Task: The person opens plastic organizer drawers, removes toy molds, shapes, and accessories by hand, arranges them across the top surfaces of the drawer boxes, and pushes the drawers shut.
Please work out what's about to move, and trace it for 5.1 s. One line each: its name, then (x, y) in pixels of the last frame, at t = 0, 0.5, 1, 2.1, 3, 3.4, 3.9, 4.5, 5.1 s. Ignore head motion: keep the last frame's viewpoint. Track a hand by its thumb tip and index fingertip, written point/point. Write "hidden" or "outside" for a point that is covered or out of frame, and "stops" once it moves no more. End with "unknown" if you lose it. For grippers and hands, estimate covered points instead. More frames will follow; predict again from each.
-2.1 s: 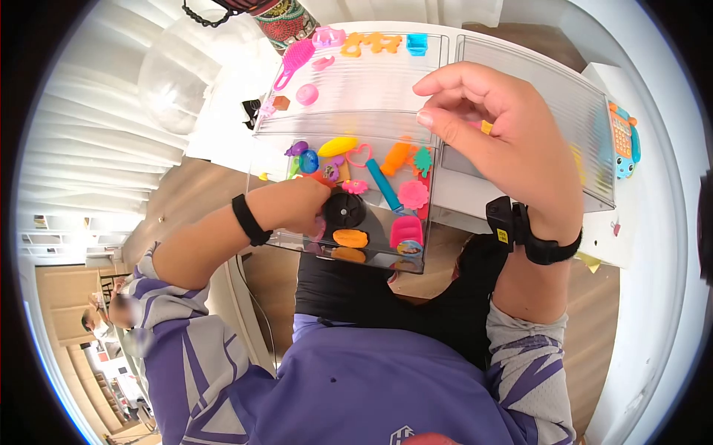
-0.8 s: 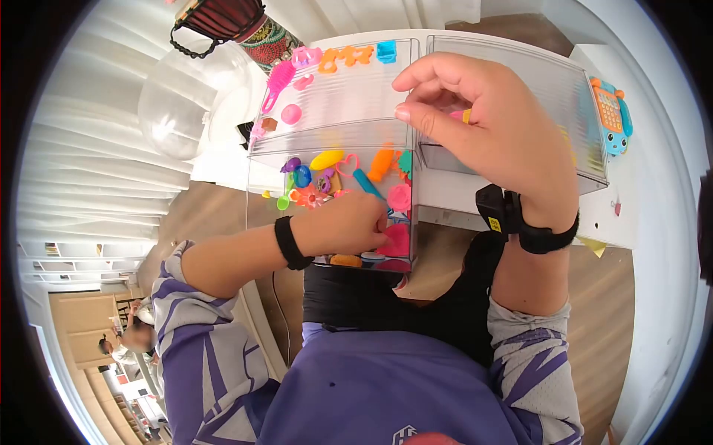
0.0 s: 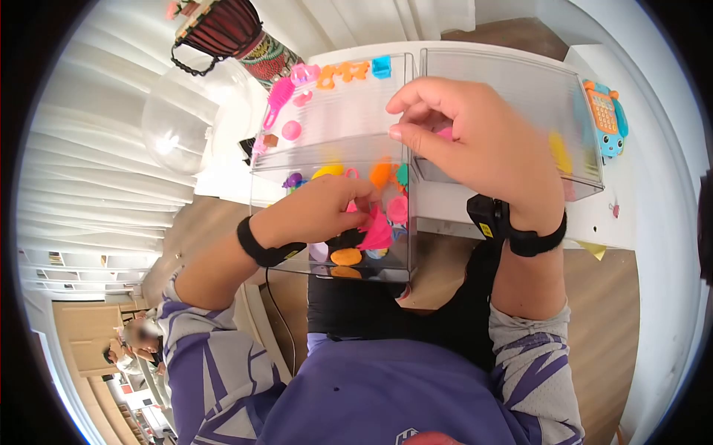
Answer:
curved hot pink plastic piece: (377, 231) (345, 162) (325, 114) (322, 117) (371, 247) stops
orange-red maple leaf: (299, 211) (299, 211) (299, 211) (299, 211) (312, 212) (310, 224) (335, 205) (329, 184) (293, 209)
left hand: (364, 222)/(373, 211) (345, 166)/(360, 141) (315, 119)/(310, 114) (316, 121)/(315, 105) (310, 218)/(317, 196) (306, 218)/(310, 205) (319, 209)/(314, 206) (312, 182)/(309, 171) (386, 231)/(394, 212)
right hand: (403, 132)/(398, 114) (376, 149)/(355, 119) (380, 145)/(376, 127) (393, 131)/(391, 121) (395, 139)/(392, 125) (400, 135)/(399, 122) (388, 157)/(383, 136) (345, 184)/(343, 170) (379, 145)/(376, 130)

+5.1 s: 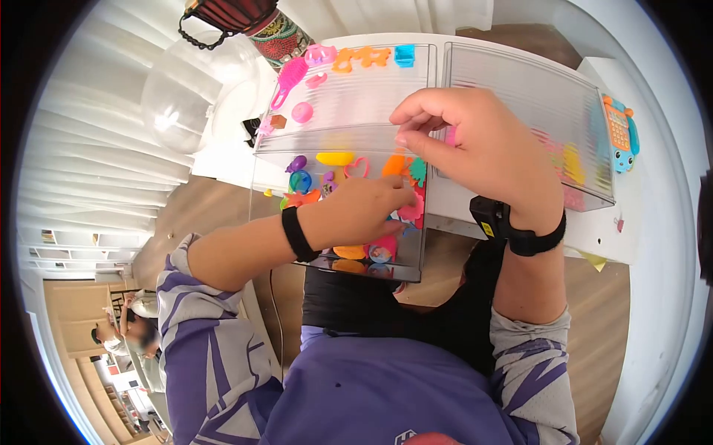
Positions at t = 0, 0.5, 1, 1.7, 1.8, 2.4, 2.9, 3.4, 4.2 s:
pink scalloped mold: (411, 208) (409, 191) (380, 157) (371, 139) (350, 118) (347, 110) stops
blue star cutter: (407, 227) (407, 227) (407, 227) (407, 227) (407, 227) (407, 227) (407, 227) (414, 231) (391, 160)
left hand: (396, 227)/(405, 207) (398, 187)/(398, 177) (361, 150)/(367, 155) (351, 126)/(357, 131) (331, 103)/(336, 108) (338, 110)/(335, 102) (388, 262)/(403, 251) (375, 255)/(398, 245) (375, 204)/(397, 181)
right hand: (407, 137)/(404, 121) (414, 131)/(410, 115) (399, 143)/(398, 126) (383, 157)/(379, 116) (387, 148)/(385, 110) (422, 121)/(423, 103) (444, 97)/(443, 83) (459, 93)/(459, 76) (462, 90)/(460, 72)

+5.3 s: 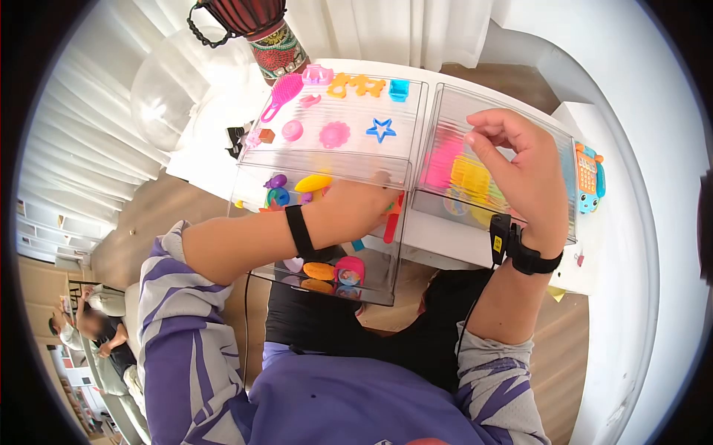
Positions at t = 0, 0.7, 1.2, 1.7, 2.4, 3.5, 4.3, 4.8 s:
orange turtle mold: hidden (364, 197) (352, 198) (362, 196) (382, 156) stops
green dinosaur mold: hidden (343, 216) (338, 222) (338, 220) (290, 185) (326, 192) (342, 159) (342, 159)
left hand: (382, 216)/(390, 193) (348, 211)/(371, 213) (324, 201)/(360, 191) (328, 202)/(348, 182) (287, 195)/(290, 170) (309, 212)/(303, 189) (283, 214)/(277, 193) (332, 237)/(336, 213)
right hand: (470, 138)/(474, 125) (402, 204)/(397, 164) (370, 220)/(367, 184) (376, 214)/(372, 178) (395, 173)/(404, 141) (347, 199)/(344, 188) (378, 162)/(377, 148) (433, 140)/(440, 135)

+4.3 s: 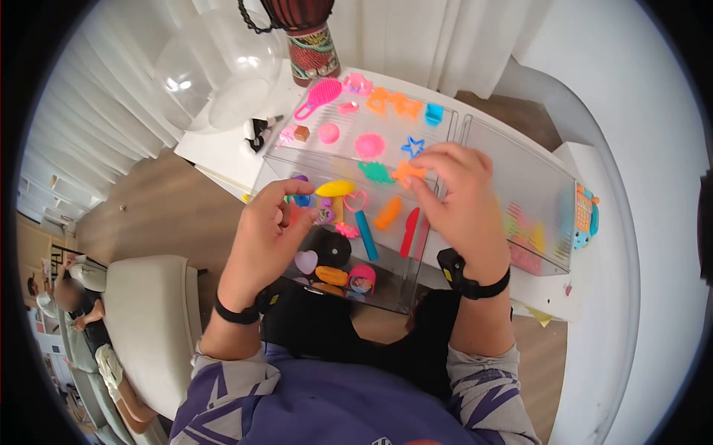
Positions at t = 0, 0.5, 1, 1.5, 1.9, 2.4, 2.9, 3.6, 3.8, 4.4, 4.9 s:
pink heart cutter: (355, 200) (355, 200) (355, 200) (355, 200) (355, 200) (358, 212) (340, 191) (340, 152) stops
left hand: (315, 215)/(311, 193) (355, 244)/(362, 221) (330, 211)/(343, 203) (307, 183)/(311, 181) (338, 226)/(349, 214) (350, 218)/(347, 214) (331, 204)/(332, 193) (288, 274)/(278, 260) (286, 290)/(279, 276) (282, 277)/(286, 261) (279, 266)/(282, 262)
right hand: (418, 181)/(421, 168) (472, 170)/(478, 167) (485, 173)/(490, 170) (481, 178)/(487, 174) (474, 183)/(480, 180) (465, 185)/(469, 186) (459, 186)/(464, 186) (465, 181)/(469, 177) (473, 182)/(477, 176) (473, 193)/(481, 167) (421, 205)/(435, 164)

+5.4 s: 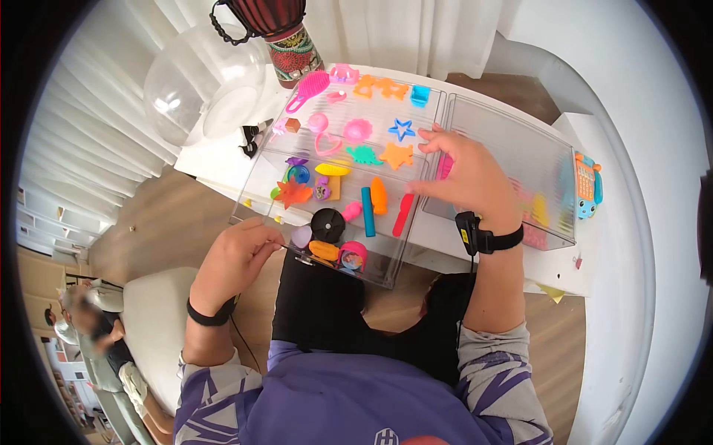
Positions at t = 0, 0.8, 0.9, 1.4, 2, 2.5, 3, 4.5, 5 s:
clear plastic drawer: (326, 215) (342, 173) (344, 167) (347, 145) (356, 134) stops
clear plastic drawer: (505, 178) (505, 178) (505, 178) (505, 178) (505, 178) (509, 181) (504, 207) (494, 211) (496, 212)
left hand: (277, 248)/(276, 243) (317, 194)/(311, 188) (321, 186)/(312, 179) (326, 167)/(309, 165) (440, 233)/(446, 211) (498, 254)/(507, 233) (493, 290)/(504, 263) (488, 273)/(492, 266) (484, 290)/(494, 267)
right hand: (415, 179)/(428, 151) (431, 156)/(432, 151) (430, 156)/(433, 152) (427, 157)/(431, 154) (534, 176)/(537, 159) (560, 197)/(561, 183) (558, 176)/(550, 192) (533, 201)/(540, 198) (509, 210)/(525, 179)

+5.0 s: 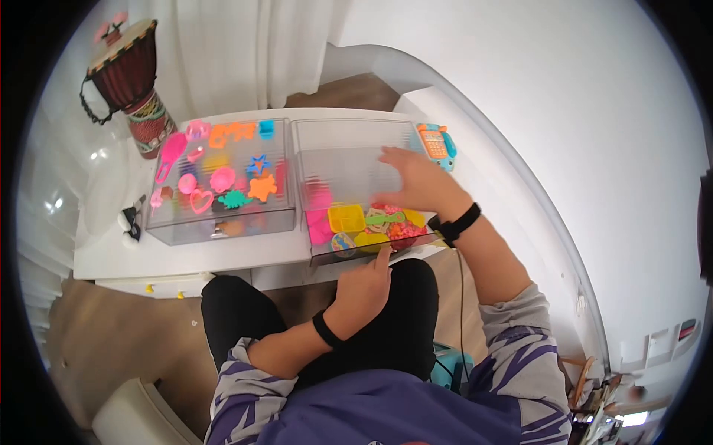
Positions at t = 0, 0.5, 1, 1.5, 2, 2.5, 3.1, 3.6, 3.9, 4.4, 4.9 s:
clear plastic drawer: (369, 205) (368, 209) (369, 223) (357, 219) stops
coral red mold: (316, 187) (316, 187) (316, 187) (316, 187) hidden hidden (336, 133) (321, 136) (311, 137) (325, 125) (318, 122)
left hand: (389, 272)/(388, 249) (390, 272)/(389, 252) (396, 286)/(393, 268) (374, 288)/(370, 270) (330, 235)/(326, 223) (343, 252)/(333, 244) (370, 273)/(361, 263) (370, 276)/(362, 265) (371, 276)/(361, 266) (370, 275)/(361, 265) (360, 269)/(352, 258)
right hand: (379, 198)/(383, 166) (368, 206)/(366, 187) (370, 195)/(369, 186) (325, 227)/(318, 199) (318, 226)/(315, 213) (335, 233)/(320, 220) (333, 125)/(338, 122) (331, 142)/(339, 130) (326, 143)/(308, 130) (328, 132)/(321, 123) (330, 122)/(316, 106)

